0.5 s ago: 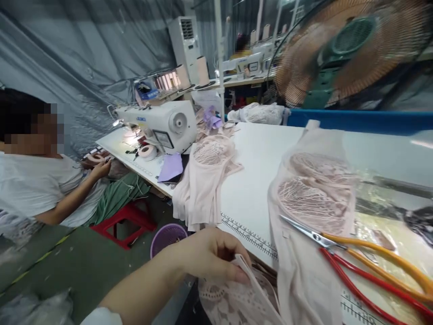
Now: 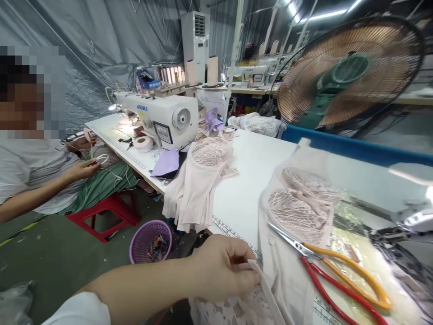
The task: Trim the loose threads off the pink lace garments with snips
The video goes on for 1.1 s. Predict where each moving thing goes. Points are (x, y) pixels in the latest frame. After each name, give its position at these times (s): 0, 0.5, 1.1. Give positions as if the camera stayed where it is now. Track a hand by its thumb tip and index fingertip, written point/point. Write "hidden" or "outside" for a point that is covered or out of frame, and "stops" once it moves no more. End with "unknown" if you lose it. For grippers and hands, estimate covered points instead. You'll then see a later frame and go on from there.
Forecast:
pink lace garment: (237, 305) outside outside
left hand: (261, 283)/(254, 277) (297, 308)/(281, 303) (297, 300)/(286, 312)

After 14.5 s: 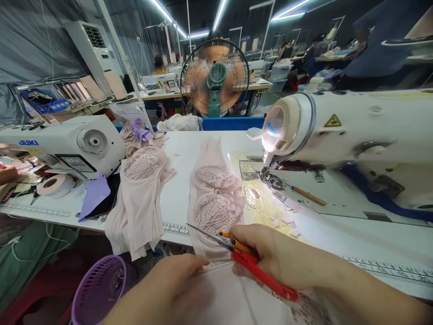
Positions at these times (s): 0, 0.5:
pink lace garment: (250, 302) (269, 310)
left hand: (198, 289)/(208, 271) (233, 279)/(218, 275)
right hand: (234, 267)/(248, 256) (247, 268)/(250, 258)

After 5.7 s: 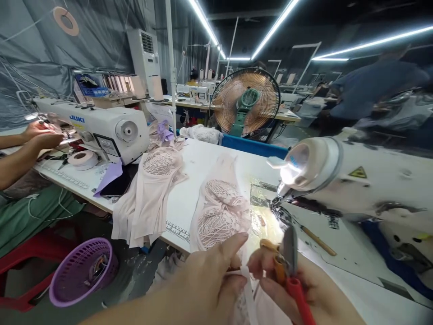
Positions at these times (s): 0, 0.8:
pink lace garment: (252, 305) (238, 300)
left hand: (232, 279)/(245, 235) (237, 276)/(222, 291)

